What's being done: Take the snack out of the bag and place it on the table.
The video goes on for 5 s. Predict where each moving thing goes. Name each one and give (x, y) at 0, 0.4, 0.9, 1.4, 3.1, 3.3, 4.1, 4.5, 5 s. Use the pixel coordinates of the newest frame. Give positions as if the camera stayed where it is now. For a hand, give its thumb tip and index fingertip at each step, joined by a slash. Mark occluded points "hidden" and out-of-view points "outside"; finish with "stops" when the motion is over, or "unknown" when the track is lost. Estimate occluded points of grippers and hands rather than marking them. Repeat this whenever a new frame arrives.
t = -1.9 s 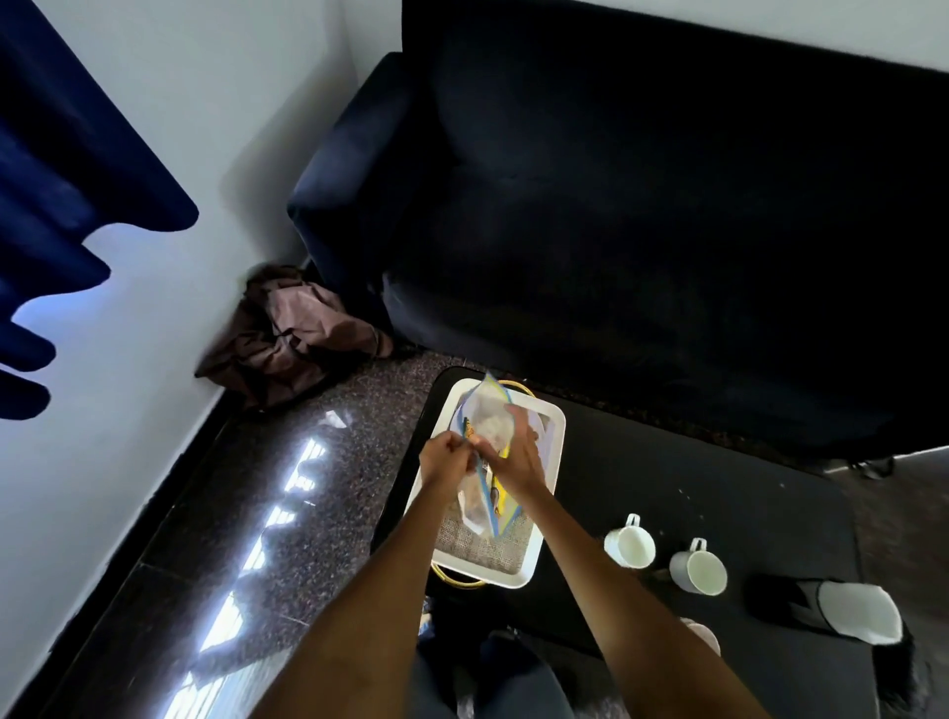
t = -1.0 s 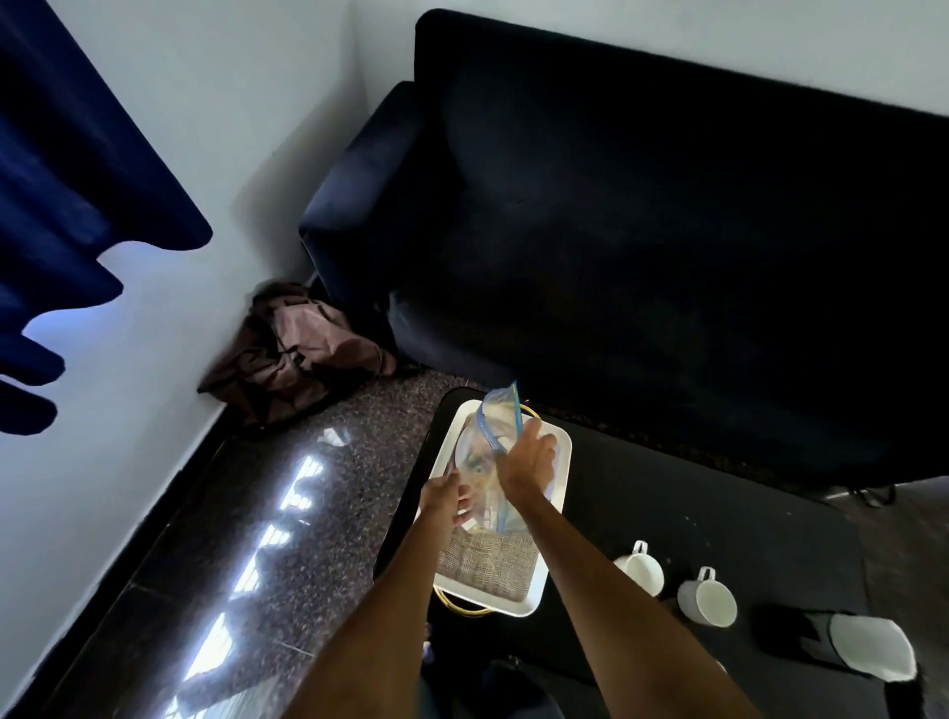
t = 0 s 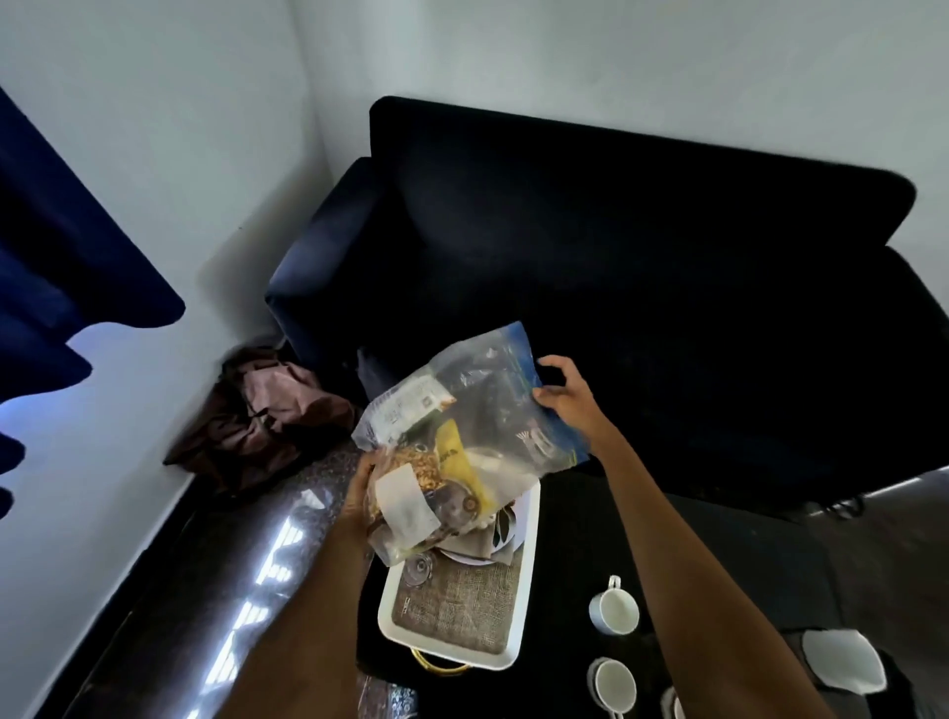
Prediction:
clear zip bag with blue seal: (464, 442) (483, 462) (502, 491) (521, 512) (529, 530) (531, 546) (452, 520) (466, 516) (448, 501)
brown mixture snack packet: (414, 460) (425, 478) (456, 496) (471, 516) hidden hidden (585, 525) (550, 539) (533, 535)
yellow Zoff soya chunks packet: (460, 471) (469, 494) (502, 521) (510, 540) hidden hidden (590, 577) (563, 589) (561, 569)
left hand: (385, 444)/(405, 448) (405, 462)/(432, 470) (455, 478)/(458, 492) (454, 489)/(481, 498) (474, 496)/(492, 534) (477, 515)/(492, 531) (404, 525)/(412, 532) (417, 518)/(436, 522) (396, 499)/(413, 505)
right hand: (538, 394)/(538, 371) (552, 408)/(548, 407) (505, 438)/(497, 441) (565, 466)/(557, 466) unknown

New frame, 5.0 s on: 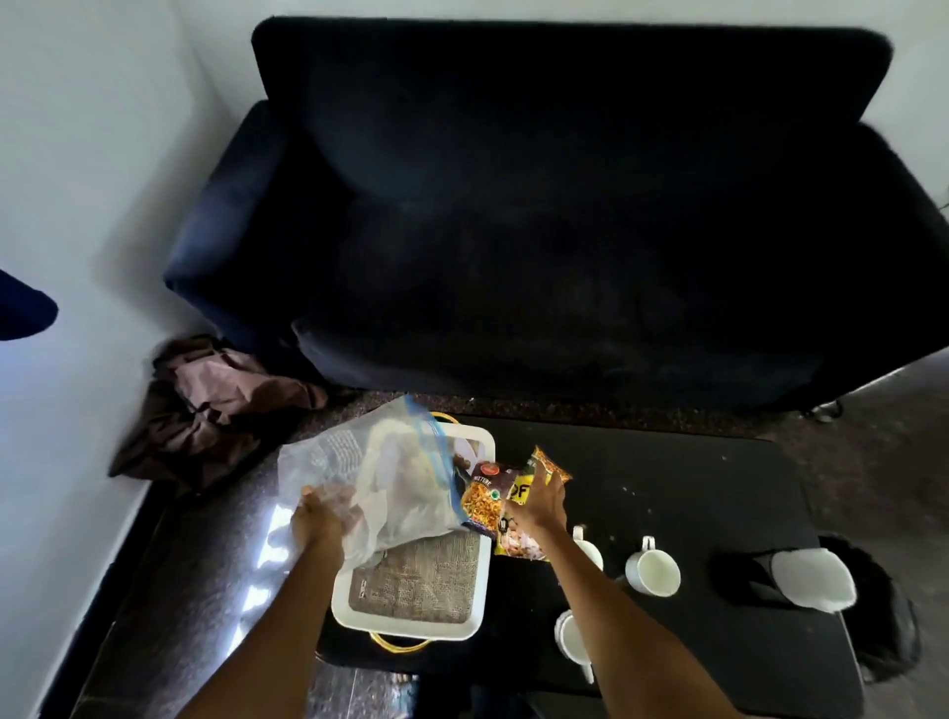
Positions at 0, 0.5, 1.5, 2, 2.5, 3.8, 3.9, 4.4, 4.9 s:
clear zip bag with blue seal: (375, 482) (373, 461) (531, 586) (776, 697) (896, 679) (911, 582) hidden hidden hidden
left hand: (309, 491)/(337, 491) (283, 499)/(319, 514) (501, 574)/(508, 554) (722, 675)/(750, 684) (865, 631)/(885, 645) (908, 582)/(905, 581) (942, 559)/(941, 558) (751, 616)/(748, 606) outside
right hand: (504, 499)/(543, 459) (480, 466)/(502, 470) (572, 628)/(567, 586) (788, 701)/(794, 712) (890, 639)/(868, 615) (922, 581)/(910, 571) outside/(942, 553) (797, 590)/(774, 567) (592, 634)/(577, 606)

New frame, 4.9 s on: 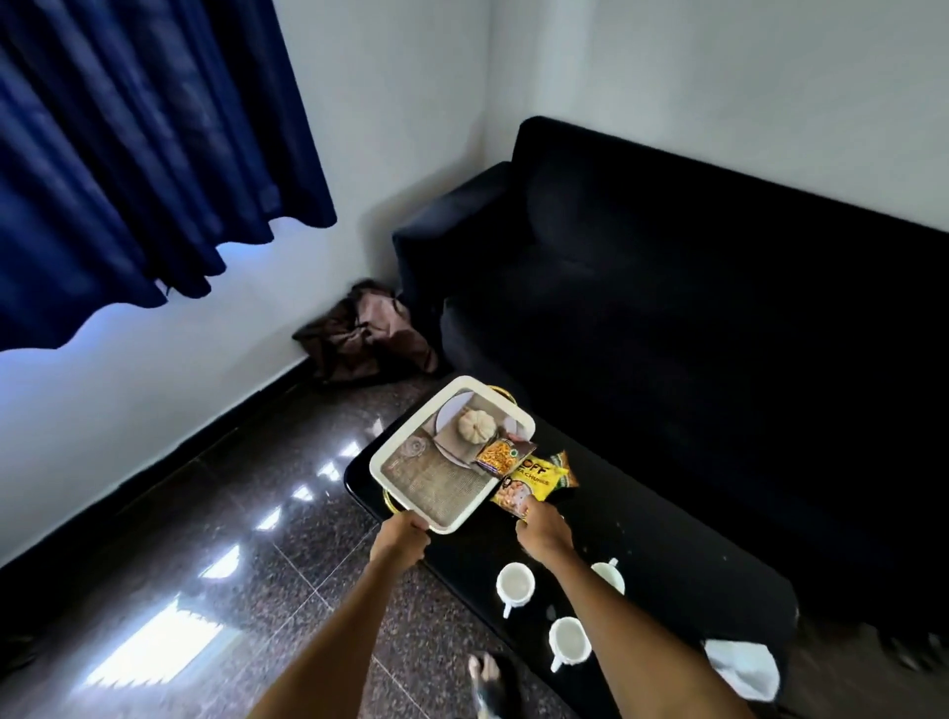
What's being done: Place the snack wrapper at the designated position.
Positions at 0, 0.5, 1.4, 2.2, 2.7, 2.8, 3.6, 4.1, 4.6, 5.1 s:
brown mixture snack packet: (504, 455) (502, 452) (497, 462) (454, 452) (478, 433) (490, 434) (473, 457) (489, 457) (482, 459) (482, 459)
yellow Zoff soya chunks packet: (529, 483) (529, 483) (529, 483) (516, 497) (518, 435) (513, 445) (501, 458) (518, 456) (508, 461) (508, 464)
green snack packet: (564, 470) (564, 470) (564, 470) (564, 470) (564, 470) (564, 470) (543, 479) (555, 471) (545, 467) (542, 464)
left hand: (421, 545)/(429, 535) (422, 472)/(427, 473) (467, 428)/(467, 431) (474, 429)/(458, 431) (499, 401)/(493, 420) (507, 407)/(501, 422) (488, 433)/(485, 439) (503, 431)/(494, 441) (494, 437)/(488, 444) (494, 440)/(489, 446)
right hand: (522, 518)/(523, 506) (500, 457)/(521, 446) (502, 457)/(502, 457) (524, 502)/(547, 497) (524, 431)/(526, 430) (517, 433)/(516, 430) (545, 481)/(548, 457) (548, 448)/(583, 466) (547, 490)/(545, 451) (539, 481)/(548, 453)

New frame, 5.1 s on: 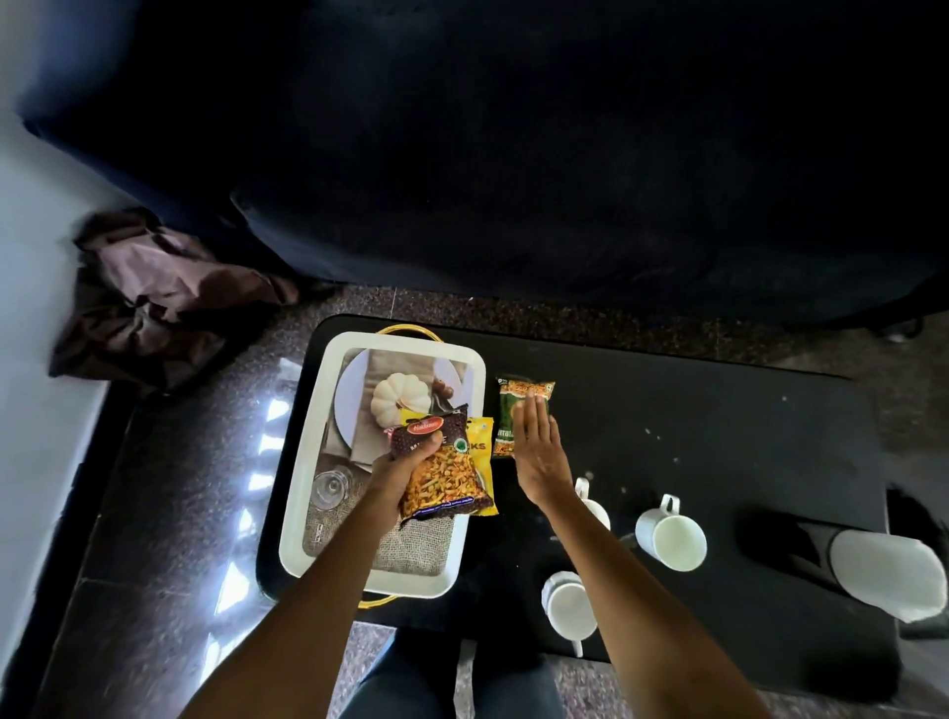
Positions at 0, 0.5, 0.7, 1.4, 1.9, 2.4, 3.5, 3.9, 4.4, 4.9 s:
brown mixture snack packet: (439, 468) (466, 471) (503, 482) (668, 432) (671, 429) (698, 438) (667, 429) stops
yellow Zoff soya chunks packet: (480, 463) (503, 476) (481, 413) (572, 450) (590, 452) (632, 445) (808, 435) (816, 440) (808, 447) (808, 447)
left hand: (443, 446)/(438, 446) (479, 447)/(467, 444) (509, 448)/(501, 453) (568, 465)/(567, 442) (584, 463)/(582, 441) (627, 461)/(633, 440) (687, 461)/(697, 408) (684, 449)/(707, 402) (697, 463)/(681, 410) (566, 440)/(538, 403)
right hand: (530, 444)/(523, 398) (537, 426)/(538, 425) (506, 461)/(514, 449) (681, 412)/(688, 412) (661, 446)/(660, 398) (686, 399)/(671, 408) (813, 449)/(856, 406) (785, 472)/(818, 409) (766, 459)/(796, 409) (670, 454)/(662, 402)

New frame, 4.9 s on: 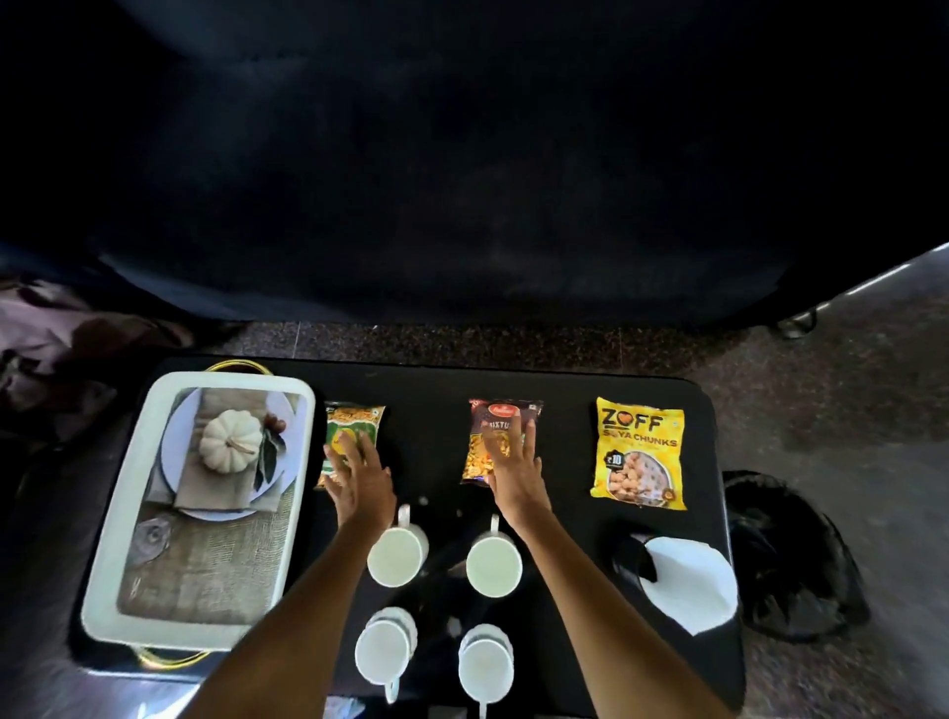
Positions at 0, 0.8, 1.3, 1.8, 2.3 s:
white mug: (494, 563) (494, 563) (489, 560) (476, 574) (479, 582)
left hand: (387, 467)/(358, 431) (391, 470)/(370, 426) (411, 599)/(394, 524) (403, 603)/(399, 528) (401, 690)/(378, 611)
right hand: (495, 473)/(484, 419) (494, 472)/(470, 427) (461, 583)/(490, 531) (461, 604)/(481, 538) (460, 698)/(501, 640)

